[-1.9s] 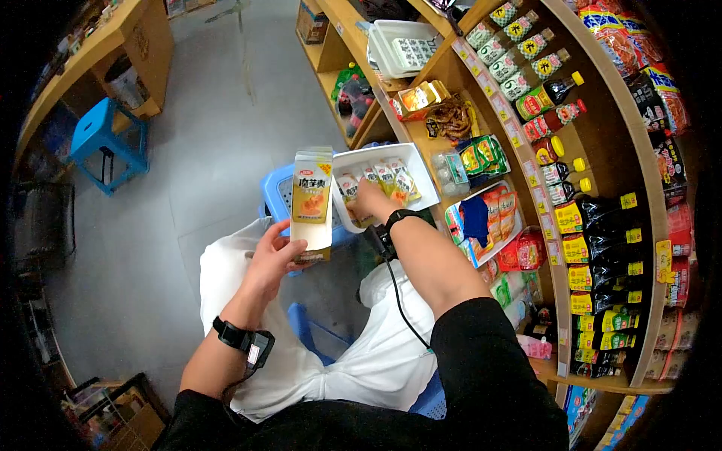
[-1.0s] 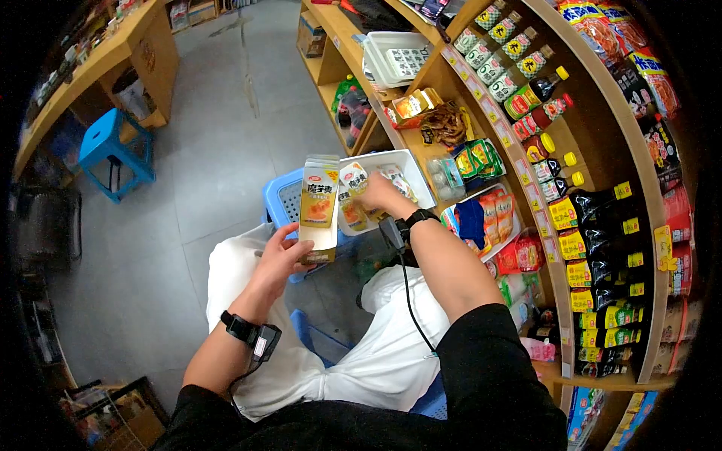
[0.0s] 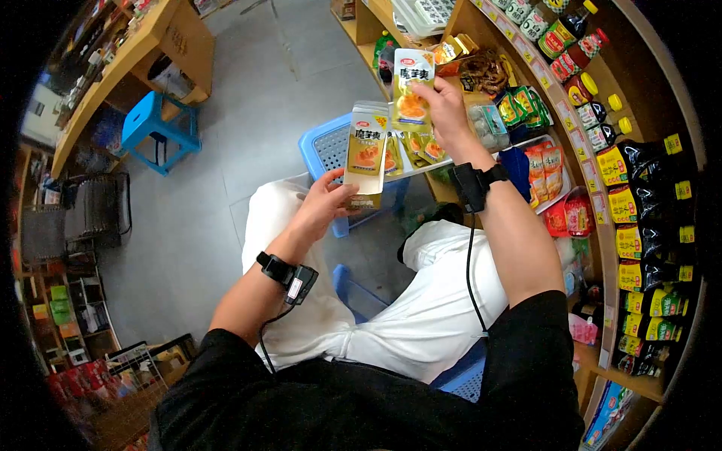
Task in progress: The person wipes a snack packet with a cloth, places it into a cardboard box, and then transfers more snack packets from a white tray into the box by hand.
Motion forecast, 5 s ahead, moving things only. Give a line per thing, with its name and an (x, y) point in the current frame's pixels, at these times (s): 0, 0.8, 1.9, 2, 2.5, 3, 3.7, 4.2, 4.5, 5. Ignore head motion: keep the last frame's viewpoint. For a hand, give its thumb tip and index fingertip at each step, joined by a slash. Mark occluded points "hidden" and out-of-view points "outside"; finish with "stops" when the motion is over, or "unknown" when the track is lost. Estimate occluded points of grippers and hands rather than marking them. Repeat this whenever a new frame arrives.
cardboard snack display box: (365, 165) (366, 169) (366, 168) (366, 167) (366, 166) (355, 162) (347, 159) stops
yellow and white snack packet: (413, 88) (376, 118) (370, 149) (371, 149) (366, 149) (356, 147) (347, 145) stops
left hand: (356, 180)/(352, 169) (357, 184)/(352, 170) (356, 184)/(352, 170) (356, 184)/(352, 170) (355, 183)/(351, 169) (345, 181)/(345, 168) (338, 178)/(337, 167) (336, 180)/(333, 167) stops
right hand: (414, 82)/(412, 81) (383, 103)/(390, 98) (377, 123)/(385, 115) (379, 120)/(388, 113) (384, 101)/(394, 104) (408, 130)/(415, 129) (390, 144)/(399, 136) (386, 148)/(385, 135) (381, 149)/(384, 137) (395, 144)/(396, 134)

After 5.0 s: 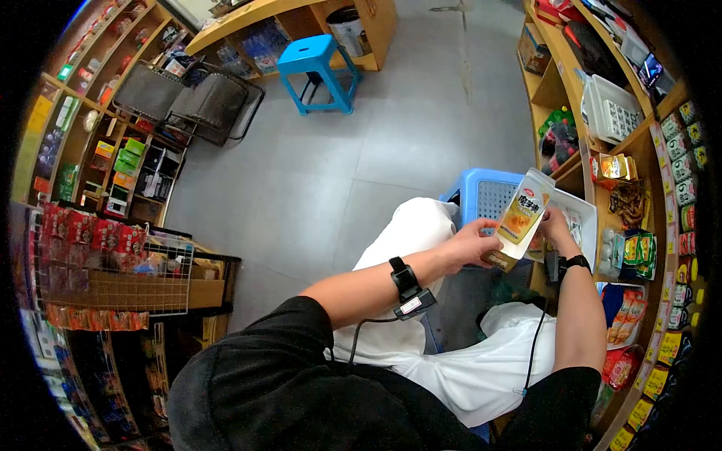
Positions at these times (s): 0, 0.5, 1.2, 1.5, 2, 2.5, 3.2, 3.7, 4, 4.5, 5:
cardboard snack display box: (519, 225) (527, 235) (525, 243) (525, 243) (526, 243) (527, 244) (527, 244) (527, 244) (526, 242) (520, 227) (515, 222)
yellow and white snack packet: (522, 214) (530, 225) (535, 230) (533, 233) (532, 238) (530, 244) hidden hidden hidden hidden hidden
yellow and white snack packet: hidden (573, 220) (595, 206) (592, 205) (578, 205) (570, 217) (542, 237) (543, 237) (536, 232) (527, 219) (521, 212)
left hand: (501, 242)/(499, 224) (505, 250)/(505, 230) (512, 254)/(513, 238) (512, 253)/(512, 238) (516, 254)/(514, 239) (516, 254)/(515, 239) (516, 254)/(513, 238) (516, 254)/(514, 238) (510, 250)/(511, 236) (507, 239)/(507, 226) (500, 235)/(500, 222)
right hand: (538, 223)/(543, 215) (583, 209)/(583, 210) (609, 199)/(622, 193) (607, 199)/(618, 191) (592, 195)/(600, 189) (586, 198)/(591, 195) (560, 219)/(569, 216) (562, 213)/(571, 215) (576, 203)/(579, 209) (558, 229)/(561, 229) (539, 225)/(546, 224)

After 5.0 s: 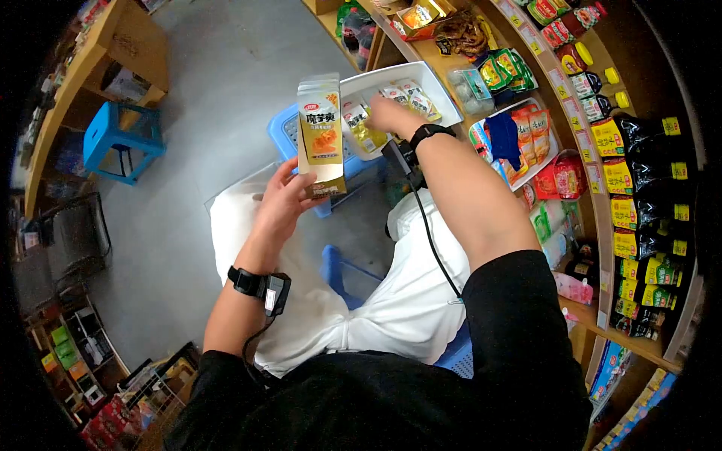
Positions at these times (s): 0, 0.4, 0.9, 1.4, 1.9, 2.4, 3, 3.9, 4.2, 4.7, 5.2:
cardboard snack display box: (322, 144) (315, 142) (316, 144) (325, 145) (327, 143) (346, 148) stops
yellow and white snack packet: (320, 130) (315, 129) (316, 132) (326, 132) (327, 129) (346, 134) (348, 141) hidden hidden hidden hidden
yellow and white snack packet: (362, 127) (358, 127) (360, 125) (366, 119) (401, 95) (399, 66) (368, 77) (349, 126) (349, 134) (350, 134) (353, 139)
left hand: (312, 170)/(310, 154) (307, 170)/(305, 155) (307, 172)/(305, 157) (316, 172)/(312, 156) (320, 172)/(315, 153) (334, 173)/(329, 155) stops
right hand: (366, 119)/(375, 112) (359, 129)/(364, 113) (364, 118)/(364, 108) (370, 100)/(372, 97) (408, 79)/(411, 78) (420, 46)/(414, 51) (389, 56)/(382, 58) (364, 97)/(368, 87) (366, 103)/(372, 93) (363, 100)/(372, 94) (366, 91)/(364, 86)

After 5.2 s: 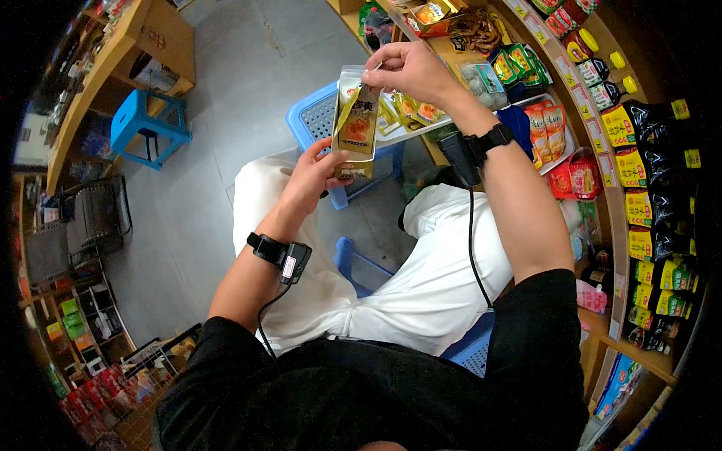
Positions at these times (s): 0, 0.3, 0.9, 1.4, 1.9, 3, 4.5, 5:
cardboard snack display box: (355, 133) (357, 133) (358, 134) (357, 134) (356, 132) (322, 123) (341, 125) (351, 126)
yellow and white snack packet: (359, 117) (360, 115) (361, 109) (360, 115) (358, 119) (321, 112) (341, 114) (350, 116)
yellow and white snack packet: hidden hidden hidden hidden hidden (377, 113) (390, 87) (406, 49)
left hand: (345, 147)/(344, 137) (345, 147)/(343, 137) (348, 149)/(341, 137) (346, 149)/(342, 137) (344, 149)/(342, 137) (313, 148)/(313, 136) (331, 145)/(328, 135) (340, 147)/(334, 135)
right hand: (370, 73)/(369, 70) (368, 77)/(369, 66) (355, 81)/(364, 71) (356, 88)/(364, 77) (375, 53)/(381, 56) (377, 111)/(381, 104) (392, 80)/(394, 82) (414, 40)/(415, 34)

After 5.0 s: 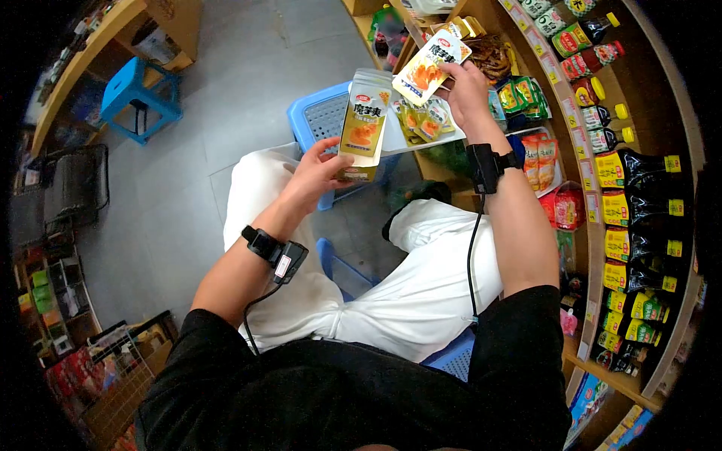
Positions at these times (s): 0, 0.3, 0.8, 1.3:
yellow and white snack packet: (364, 123) (367, 124) (365, 133) (364, 139)
yellow and white snack packet: (431, 68) (433, 56) (389, 75) (382, 84)
right hand: (441, 61)/(441, 55) (447, 47)/(450, 45) (401, 69)/(399, 60) (393, 77)/(404, 55)

